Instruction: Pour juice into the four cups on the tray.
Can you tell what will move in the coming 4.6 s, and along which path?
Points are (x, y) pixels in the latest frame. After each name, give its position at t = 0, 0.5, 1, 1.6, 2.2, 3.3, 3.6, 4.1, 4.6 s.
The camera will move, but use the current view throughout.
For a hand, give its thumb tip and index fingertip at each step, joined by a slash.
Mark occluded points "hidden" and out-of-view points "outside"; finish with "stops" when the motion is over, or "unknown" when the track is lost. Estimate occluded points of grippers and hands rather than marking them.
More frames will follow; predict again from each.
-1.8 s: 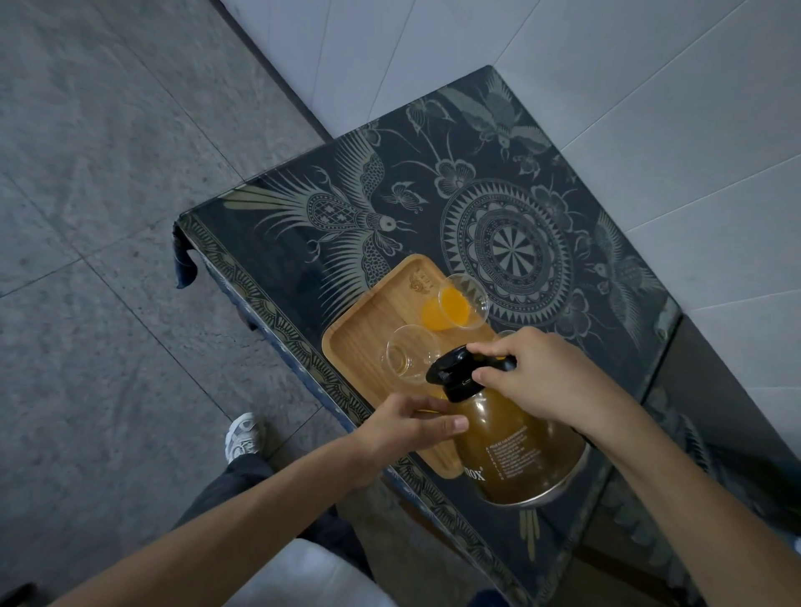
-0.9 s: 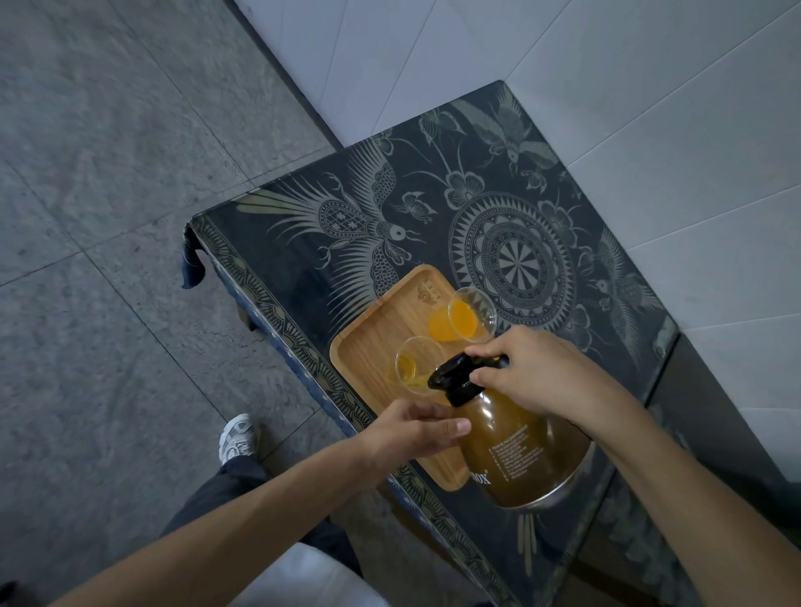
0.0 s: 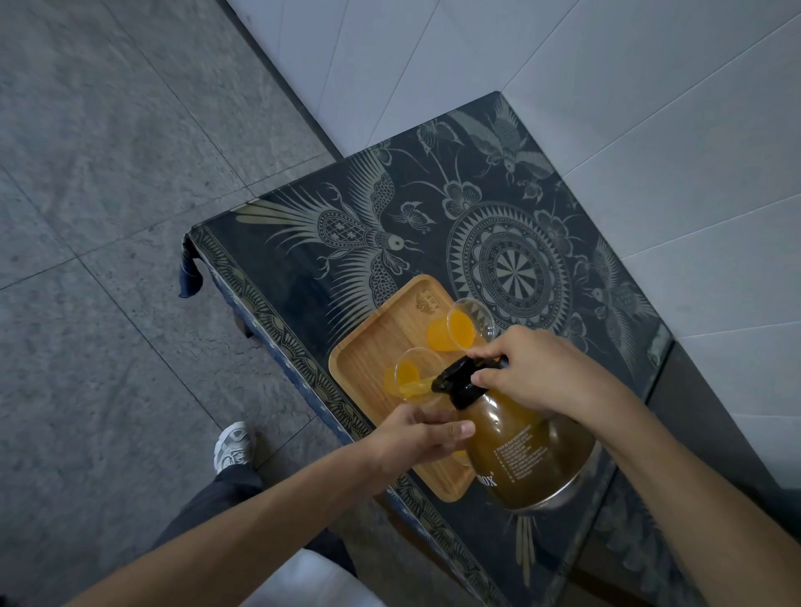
glass juice pot with black handle: (519, 443) (526, 439) (526, 438) (527, 451) (566, 451) (617, 510) (593, 517) (571, 512) (574, 516)
left hand: (471, 427)/(478, 423) (475, 420)/(484, 420) (475, 421)/(483, 420) (491, 432)/(487, 420) (563, 446)/(536, 420) (625, 541)/(649, 483) (591, 539)/(618, 481) (562, 528)/(588, 470) (562, 538)/(597, 475)
right hand: (470, 371)/(460, 344) (473, 365)/(465, 339) (473, 367)/(468, 339) (507, 387)/(500, 354) (619, 421)/(619, 378) (676, 549)/(697, 546) (644, 559)/(664, 566) (602, 551)/(619, 557) (602, 555)/(617, 559)

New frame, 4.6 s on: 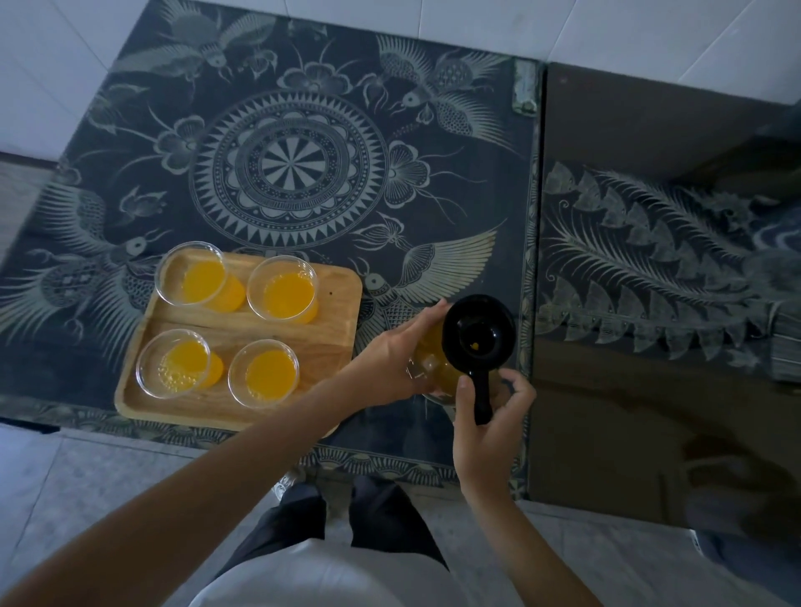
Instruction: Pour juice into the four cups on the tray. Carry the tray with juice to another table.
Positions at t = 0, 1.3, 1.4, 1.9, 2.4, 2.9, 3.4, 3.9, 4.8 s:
glass juice pot with black handle: (466, 353) (447, 347) stops
wooden tray: (242, 340) (242, 340) (242, 340) (251, 343) (262, 343) (263, 344) (264, 345) (263, 347) (228, 342)
clear plastic cup: (200, 278) (200, 278) (200, 278) (216, 276) (224, 279) (227, 281) (226, 281) (225, 281) (177, 271)
clear plastic cup: (180, 364) (180, 364) (180, 364) (191, 362) (201, 365) (202, 369) (202, 369) (201, 369) (159, 373)
clear plastic cup: (285, 292) (285, 292) (285, 292) (299, 289) (309, 292) (313, 294) (313, 293) (312, 293) (277, 272)
clear plastic cup: (267, 374) (267, 374) (267, 374) (269, 373) (279, 374) (282, 377) (283, 377) (283, 376) (251, 369)
left hand: (441, 389)/(442, 301) (18, 250)/(12, 193) outside/(4, 225) (124, 323)/(141, 343) (150, 320)/(141, 332) (152, 311)/(141, 334) (149, 322)/(142, 337) (145, 323)/(141, 335) (94, 331)/(93, 339)
right hand: (466, 382)/(493, 372) (280, 280)/(331, 230) (298, 279)/(343, 250) (344, 333)/(362, 321) (344, 332)/(351, 338) (345, 327)/(359, 334) (344, 330)/(353, 335) (346, 333)/(355, 335) (314, 309)/(328, 308)

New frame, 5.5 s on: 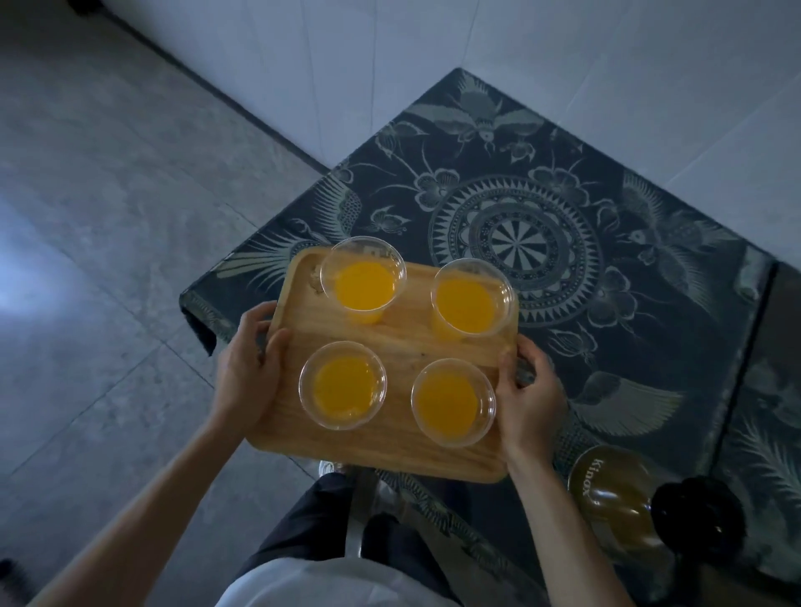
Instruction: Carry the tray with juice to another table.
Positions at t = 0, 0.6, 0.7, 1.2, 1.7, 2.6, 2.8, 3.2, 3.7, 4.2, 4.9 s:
wooden tray: (389, 363) (306, 400) (277, 407) (85, 439) outside outside outside outside outside outside outside
clear plastic cup: (364, 280) (239, 320) (203, 330) outside outside outside hidden hidden hidden hidden outside
clear plastic cup: (344, 384) (262, 437) (233, 447) (40, 496) outside outside outside outside outside outside outside
clear plastic cup: (468, 302) (360, 302) (326, 302) (108, 312) outside outside outside hidden hidden hidden outside
clear plastic cup: (452, 402) (383, 406) (356, 407) (178, 413) outside outside outside outside outside outside outside
left hand: (283, 329)/(281, 301) (162, 413)/(157, 383) (127, 429)/(121, 398) outside outside outside outside unknown
right hand: (510, 348)/(518, 336) (415, 333)/(422, 322) (383, 331)/(393, 317) (194, 330)/(215, 307) outside outside outside outside outside outside outside

